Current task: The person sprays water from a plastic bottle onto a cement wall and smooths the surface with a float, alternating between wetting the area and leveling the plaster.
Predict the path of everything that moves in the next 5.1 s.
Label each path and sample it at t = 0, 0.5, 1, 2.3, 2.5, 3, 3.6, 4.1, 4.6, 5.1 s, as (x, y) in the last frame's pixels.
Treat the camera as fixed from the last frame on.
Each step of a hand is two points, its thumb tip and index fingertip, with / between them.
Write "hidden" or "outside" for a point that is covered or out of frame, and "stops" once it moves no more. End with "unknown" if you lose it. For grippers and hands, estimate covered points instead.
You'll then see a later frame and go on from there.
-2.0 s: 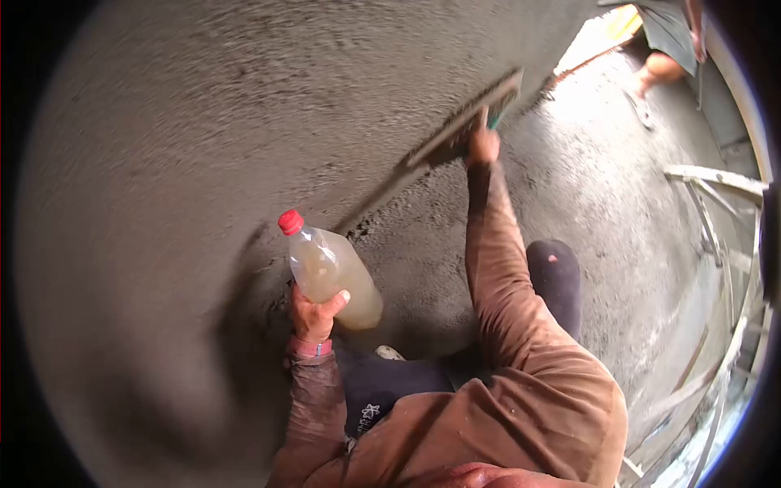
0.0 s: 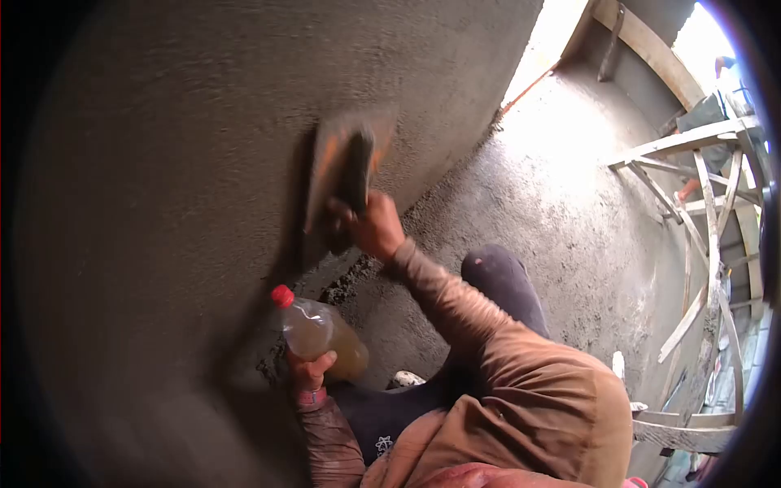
plastic water bottle with red cap: (321, 337) (348, 318) (377, 287) (364, 287) (373, 275) (394, 258) (396, 263) stops
rectangular plastering float with teal handle: (349, 171) (393, 194) (420, 170) (423, 115) (435, 160) (484, 230) (501, 236) stops
left hand: (331, 356)/(310, 322) (357, 344)/(345, 311) (384, 307)/(374, 273) (374, 303)/(352, 268) (383, 287)/(362, 255) (400, 269)/(382, 243) (403, 278)/(389, 260) (402, 276)/(391, 257) (403, 275)/(390, 252) (407, 276)/(393, 248)
right hand: (342, 198)/(349, 199) (405, 182)/(395, 194) (427, 158)/(424, 170) (428, 129)/(429, 130) (445, 174)/(447, 171) (497, 236)/(502, 233) (564, 277)/(562, 267) (564, 368)/(559, 362) (562, 374)/(555, 366) (565, 379)/(559, 373)

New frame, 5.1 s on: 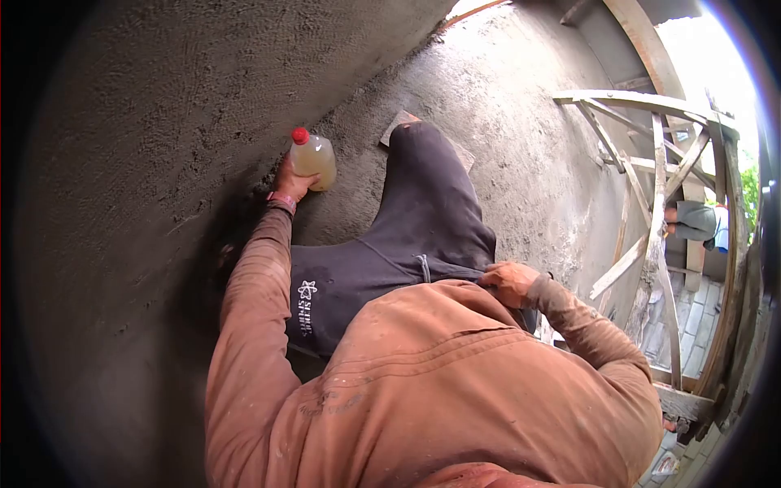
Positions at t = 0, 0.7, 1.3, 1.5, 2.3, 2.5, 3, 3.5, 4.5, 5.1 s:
plastic water bottle with red cap: (314, 161) (320, 156) (317, 161) (318, 161) (308, 177) (322, 186) (397, 83) (383, 97) (296, 155) (270, 192)
rectangular plastering float with teal handle: (425, 137) (425, 137) (425, 137) (425, 137) (426, 148) (427, 149) (457, 129) (418, 112) (343, 100) (380, 75)
left hand: (321, 175)/(307, 147) (325, 175)/(311, 142) (324, 176)/(315, 149) (323, 175)/(310, 148) (308, 186)/(309, 170) (313, 183)/(316, 176) (401, 58)/(404, 64) (394, 90)/(384, 80) (311, 176)/(291, 147) (284, 220)/(275, 179)
right hand: (490, 294)/(482, 288) (511, 261)/(506, 259) (482, 359)/(479, 344) (487, 376)/(483, 363) (440, 155)/(448, 140) (425, 157)/(429, 145) (469, 123)/(467, 130) (432, 100)/(425, 109) (365, 81)/(347, 96) (401, 59)/(382, 71)

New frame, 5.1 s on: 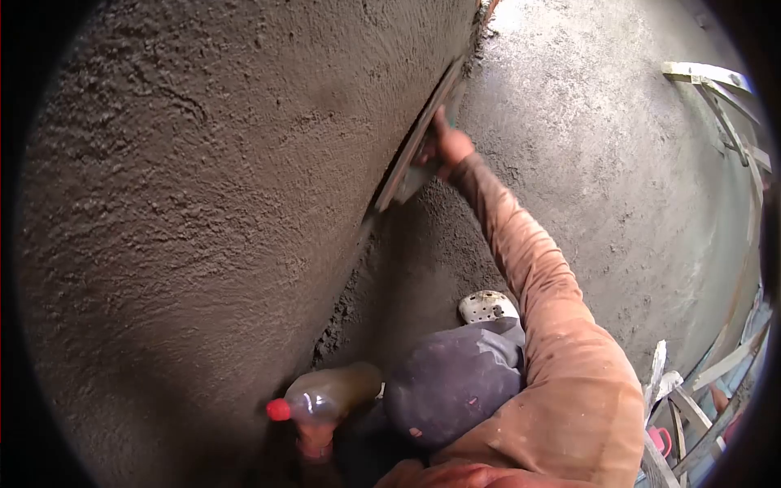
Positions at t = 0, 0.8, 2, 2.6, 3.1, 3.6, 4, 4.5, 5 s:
rectangular plastering float with teal handle: (420, 135) (442, 81) (380, 172) (364, 229) (369, 187) (361, 191) (452, 215) (358, 251) (452, 117)
left hand: (353, 411)/(328, 386) (348, 416)/(310, 390) (352, 412)/(317, 387) (356, 407)/(315, 383) (349, 411)/(314, 388) (350, 415)/(320, 392) stops
right hand: (438, 108)/(419, 133) (456, 55)/(446, 79) (396, 144)/(383, 168) (378, 200)/(367, 223) (370, 187)/(371, 199) (376, 163)/(373, 196) (481, 177)/(465, 206) (370, 229)/(371, 256) (482, 86)/(468, 102)

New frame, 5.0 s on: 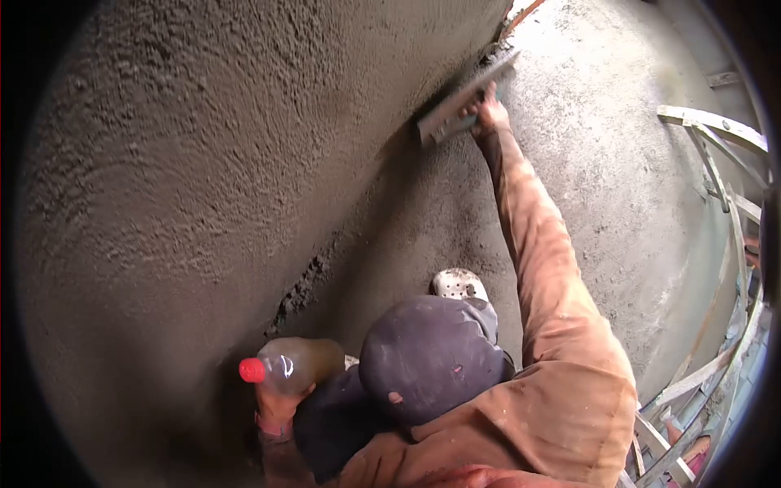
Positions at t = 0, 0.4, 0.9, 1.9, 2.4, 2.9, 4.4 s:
plastic water bottle with red cap: (297, 365) (292, 357) (292, 396) (294, 427) (301, 431) (288, 440) outside
rectangular plastering float with teal handle: (465, 99) (495, 103) (496, 176) (362, 322) (363, 319) (360, 325) (288, 275)
left hand: (318, 385)/(283, 350) (312, 382)/(282, 348) (312, 418)/(285, 383) (312, 441)/(286, 416) (318, 448)/(293, 421) (306, 452)/(279, 430) outside/(244, 463)
right hand: (495, 83)/(478, 95) (510, 86)/(496, 93) (498, 189)/(502, 178) (370, 336)/(361, 321) (366, 344)/(347, 339) (343, 330)/(333, 317) (322, 284)/(301, 283)

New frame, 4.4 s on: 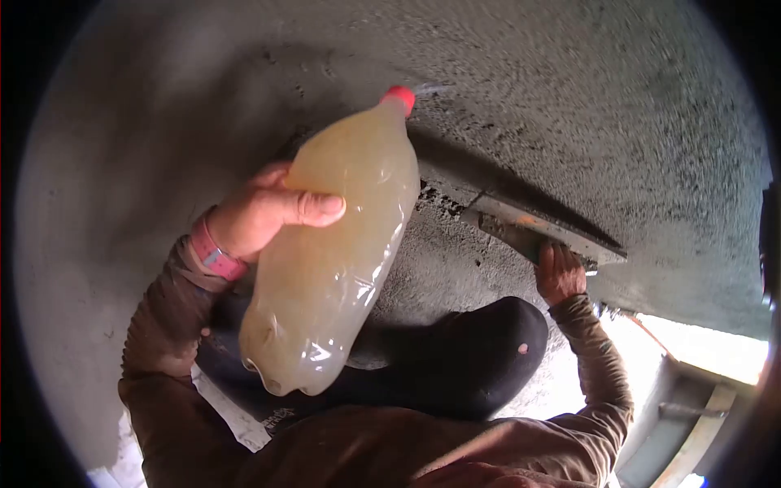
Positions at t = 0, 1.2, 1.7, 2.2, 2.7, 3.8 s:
plastic water bottle with red cap: (334, 244) (207, 215) (223, 207) (302, 250) (449, 296) (299, 226)
rectangular plastering float with teal handle: (545, 232) (433, 27) (615, 115) (675, 202) (708, 273) (592, 226)
left hand: (339, 202)/(366, 185) (169, 220)/(194, 185) (188, 215)/(208, 176) (285, 228)/(306, 210) (481, 240)/(495, 226) (256, 232)/(284, 185)
right hand: (542, 259)/(545, 245) (495, 107)/(519, 86) (607, 191)/(634, 181) (643, 237)/(664, 236) (675, 267)/(688, 270) (571, 244)/(580, 234)

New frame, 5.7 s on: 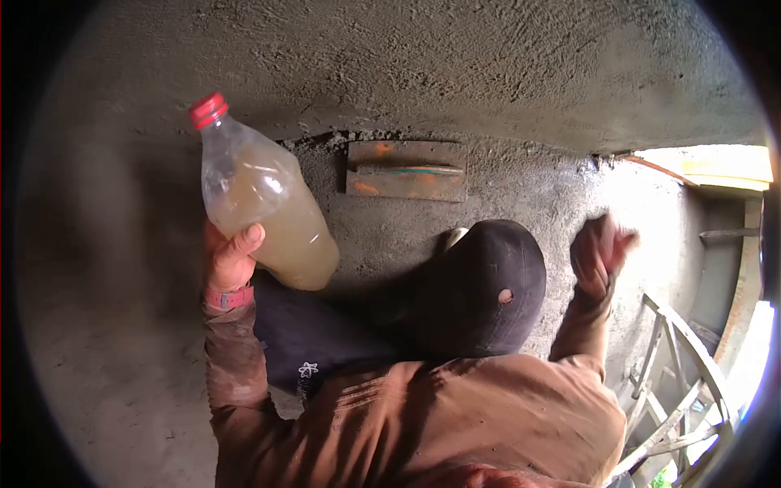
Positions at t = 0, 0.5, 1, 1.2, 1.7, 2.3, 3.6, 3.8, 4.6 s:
plastic water bottle with red cap: (266, 201) (398, 173) (529, 222) (521, 225) (449, 165) (363, 170) (391, 141) (409, 134) (422, 101)
rectangular plastering float with teal handle: (406, 171) (406, 171) (399, 171) (403, 170) (335, 182) (340, 166) (301, 143) (286, 144) (382, 117)
left hand: (252, 229)/(251, 179) (405, 208)/(404, 141) (418, 164)/(418, 173) (408, 159)/(404, 166) (312, 191)/(315, 182) (313, 179)/(323, 164) (272, 152)/(285, 140) (261, 151)/(277, 139) (345, 124)/(367, 115)
right hand: (600, 239)/(576, 235) (460, 242)/(445, 161) (525, 248)/(533, 206) (521, 234)/(523, 202) (449, 171)/(433, 132) (357, 183)/(365, 129) (387, 191)/(418, 109) (403, 188)/(435, 105) (430, 168)/(461, 84)

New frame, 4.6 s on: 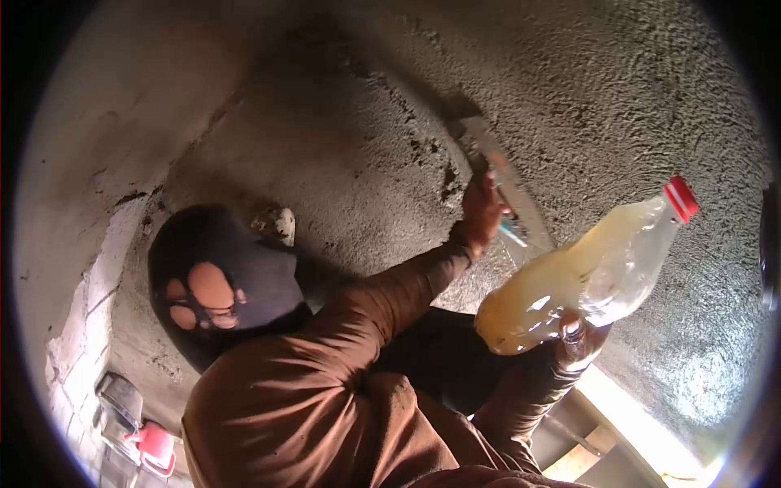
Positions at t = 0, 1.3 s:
plastic water bottle with red cap: (586, 274) (561, 254)
rectangular plastering float with teal handle: (503, 189) (419, 90)
left hand: (485, 165)/(494, 172) (393, 70)/(407, 84)
right hand: (568, 326)/(597, 282) (573, 293)/(577, 239)

